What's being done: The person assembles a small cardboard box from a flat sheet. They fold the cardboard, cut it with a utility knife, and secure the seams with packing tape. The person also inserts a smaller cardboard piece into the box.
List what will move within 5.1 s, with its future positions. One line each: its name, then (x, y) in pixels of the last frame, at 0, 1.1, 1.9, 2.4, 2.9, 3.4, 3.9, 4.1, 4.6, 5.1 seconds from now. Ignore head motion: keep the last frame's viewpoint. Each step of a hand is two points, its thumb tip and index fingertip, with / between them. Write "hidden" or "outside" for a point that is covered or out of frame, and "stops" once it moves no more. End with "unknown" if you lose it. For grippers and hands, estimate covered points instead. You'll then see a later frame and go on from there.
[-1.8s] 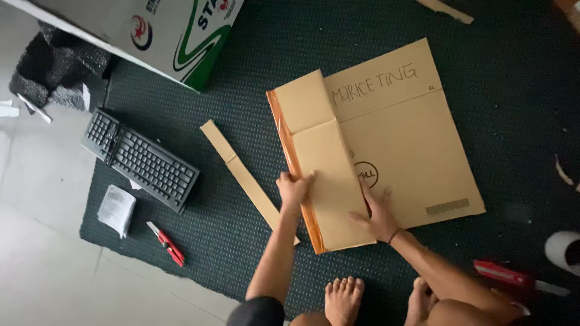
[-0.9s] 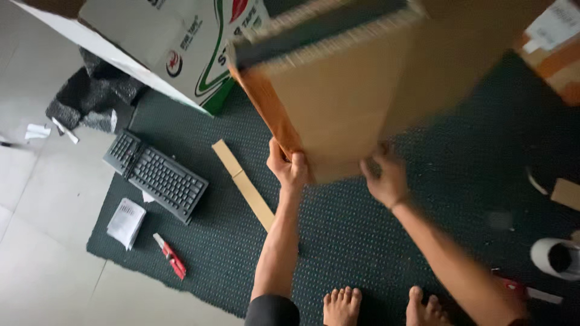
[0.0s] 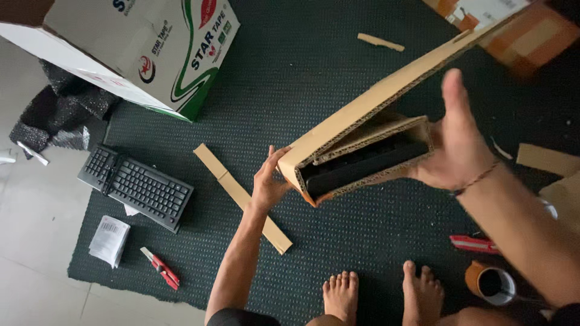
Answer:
large red utility knife: (478, 245) (478, 245) (478, 245) (478, 245) (478, 245) (478, 245) (478, 245) (478, 245) (449, 192) (423, 144)
left hand: (302, 181)/(287, 150) (318, 162)/(293, 146) (334, 179)/(316, 183) (316, 155)/(284, 136) (337, 97)/(306, 88) (346, 108)/(316, 89) (338, 150)/(328, 109) (336, 150)/(332, 111) (357, 141)/(341, 109) (359, 141)/(337, 105)
right hand: (453, 85)/(373, 99) (384, 188)/(381, 171) (379, 207)/(383, 203) (381, 216)/(383, 215) (384, 231)/(390, 230) (385, 236)/(393, 235) (382, 230)/(389, 232) (438, 245)/(437, 255) (462, 193)/(455, 204) (407, 124)/(408, 136)

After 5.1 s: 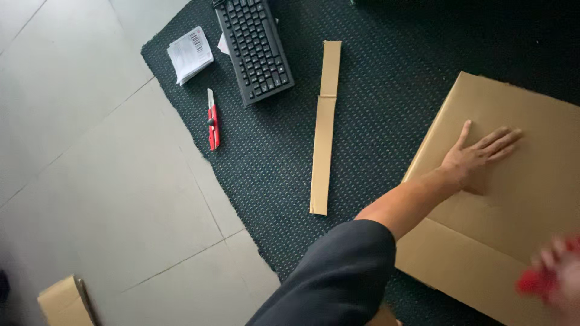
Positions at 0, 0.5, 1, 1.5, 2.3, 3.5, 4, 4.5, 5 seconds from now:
folded cardboard box sheet: (498, 204) (511, 219) (512, 210) (512, 205) (513, 203) (507, 206) (505, 207) (519, 196) (515, 196)
large red utility knife: (548, 276) (566, 154) (519, 177) (511, 178) (511, 180) (520, 187) (511, 202) (486, 240) (474, 262)
left hand: (488, 199)/(517, 144) (476, 193)/(508, 139) (465, 192)/(504, 130) (461, 193)/(499, 131) (465, 189)/(495, 127) (466, 198)/(501, 132) (462, 194)/(498, 131) (465, 192)/(497, 128) (473, 191)/(498, 125)
right hand: (557, 236)/(540, 245) (566, 131)/(555, 113) (527, 113)/(525, 122) (517, 118)/(523, 117) (515, 122)/(522, 119) (515, 134)/(528, 120) (508, 148)/(506, 148) (486, 180)/(486, 181) (472, 195)/(478, 196)

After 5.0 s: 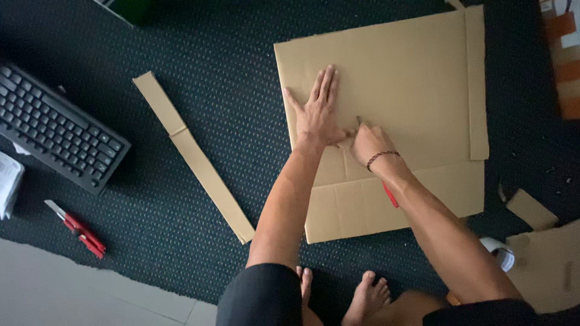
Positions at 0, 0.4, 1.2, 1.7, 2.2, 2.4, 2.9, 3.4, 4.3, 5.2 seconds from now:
folded cardboard box sheet: (381, 122) (381, 128) (378, 142) (381, 158) (377, 135) (373, 130) (372, 133) (379, 136) (362, 142) (352, 143)
large red utility knife: (388, 190) (391, 220) (371, 217) (392, 305) (436, 261) (436, 261) (436, 261) (436, 261) (435, 254) (353, 44)
left hand: (352, 135)/(334, 71) (349, 137)/(336, 71) (348, 133)/(333, 71) (348, 147)/(331, 83) (344, 133)/(330, 68) (342, 135)/(328, 69) (338, 85)/(324, 61) (325, 26)/(319, 26) (321, 27)/(321, 20) (333, 31)/(330, 23)
right hand: (356, 137)/(361, 133) (361, 163)/(363, 162) (367, 219)/(372, 222) (377, 268)/(380, 271) (465, 179)/(485, 163) (448, 125)/(467, 109) (448, 125)/(467, 115) (477, 112)/(466, 143) (424, 252)/(439, 250) (357, 54)/(367, 48)

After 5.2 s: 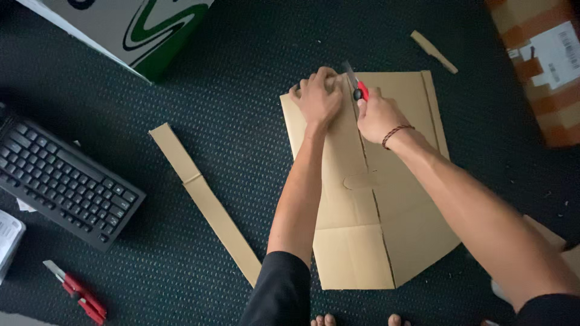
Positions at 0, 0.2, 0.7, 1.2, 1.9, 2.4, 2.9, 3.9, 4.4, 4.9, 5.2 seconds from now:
folded cardboard box sheet: (362, 181) (363, 182) (363, 183) (362, 183) (363, 181) (362, 182) (359, 178) (358, 179) (355, 179) (348, 183) (352, 179)
large red utility knife: (361, 92) (361, 92) (362, 92) (355, 84) (361, 108) (378, 185) (386, 204) (385, 217) (387, 228) outside outside
left hand: (338, 81)/(333, 75) (337, 84)/(334, 78) (340, 80)/(334, 77) (338, 84)/(334, 78) (337, 83)/(334, 78) (334, 82)/(334, 77) (333, 78)/(332, 75) (333, 77)/(331, 73) (331, 73)/(330, 70) (333, 72)/(330, 70) (332, 67)/(328, 66)
right hand: (362, 101)/(370, 95) (362, 104)/(373, 99) (364, 103)/(374, 98) (353, 108)/(367, 87) (366, 126)/(374, 128) (384, 201)/(389, 193) (392, 218)/(399, 211) (389, 240)/(397, 228) (387, 240)/(393, 236) outside/(399, 320) outside/(462, 321)

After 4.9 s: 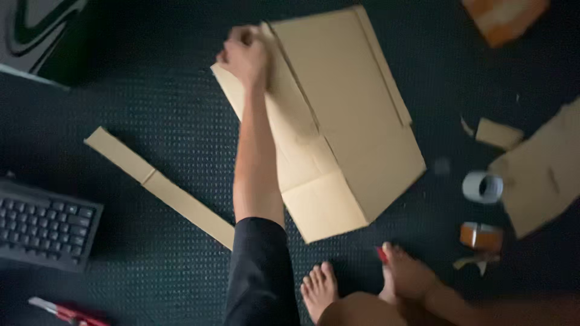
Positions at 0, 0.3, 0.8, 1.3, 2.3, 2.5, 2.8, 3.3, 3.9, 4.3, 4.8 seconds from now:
folded cardboard box sheet: (308, 136) (310, 131) (299, 141) (301, 137) (305, 145) (303, 142) stops
large red utility knife: (384, 257) (458, 227) (466, 156) (452, 142) (426, 116) stops
large cardboard offcut: hidden hidden (382, 94) outside hidden hidden hidden hidden hidden hidden hidden
left hand: (257, 25)/(255, 24) (253, 20)/(251, 20) (266, 30)/(257, 30) (268, 33)/(256, 35) (288, 50)/(278, 40) (276, 57)/(265, 31) (253, 100)/(216, 86) (271, 101)/(226, 86) (271, 105)/(228, 84) (270, 101)/(256, 78) (283, 122)/(233, 99)
right hand: (386, 266)/(389, 247) (442, 234)/(442, 229) (434, 157)/(443, 149) (379, 244)/(383, 245) (306, 117)/(311, 75) (303, 114)/(309, 72) (303, 110)/(306, 71) (319, 80)/(312, 62) (295, 95)/(302, 60) (316, 131)/(328, 121) (311, 127)/(317, 97)

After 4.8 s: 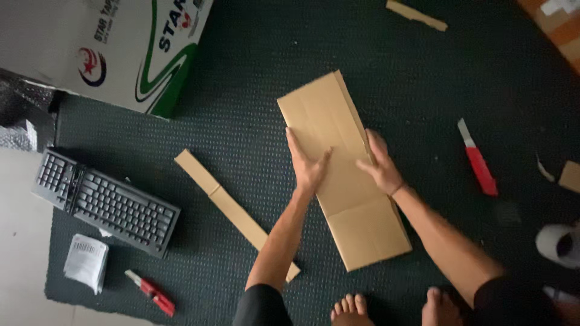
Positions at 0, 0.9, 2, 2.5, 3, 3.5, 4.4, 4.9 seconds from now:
folded cardboard box sheet: (344, 172) (343, 167) (378, 187) (387, 189) (377, 186) (364, 208) (372, 214) (368, 210)
left hand: (329, 152)/(287, 130) (313, 180)/(270, 168) (326, 203)/(316, 176) (325, 204)/(316, 173) (325, 203)/(316, 167) (322, 197)/(318, 176) (324, 191)/(316, 186) (323, 190)/(316, 190)
right hand: (357, 158)/(367, 129) (345, 182)/(342, 147) (350, 205)/(343, 164) (328, 169)/(331, 144) (393, 202)/(390, 156) (377, 194)/(378, 170) (347, 253)/(358, 221) (427, 287)/(425, 293)

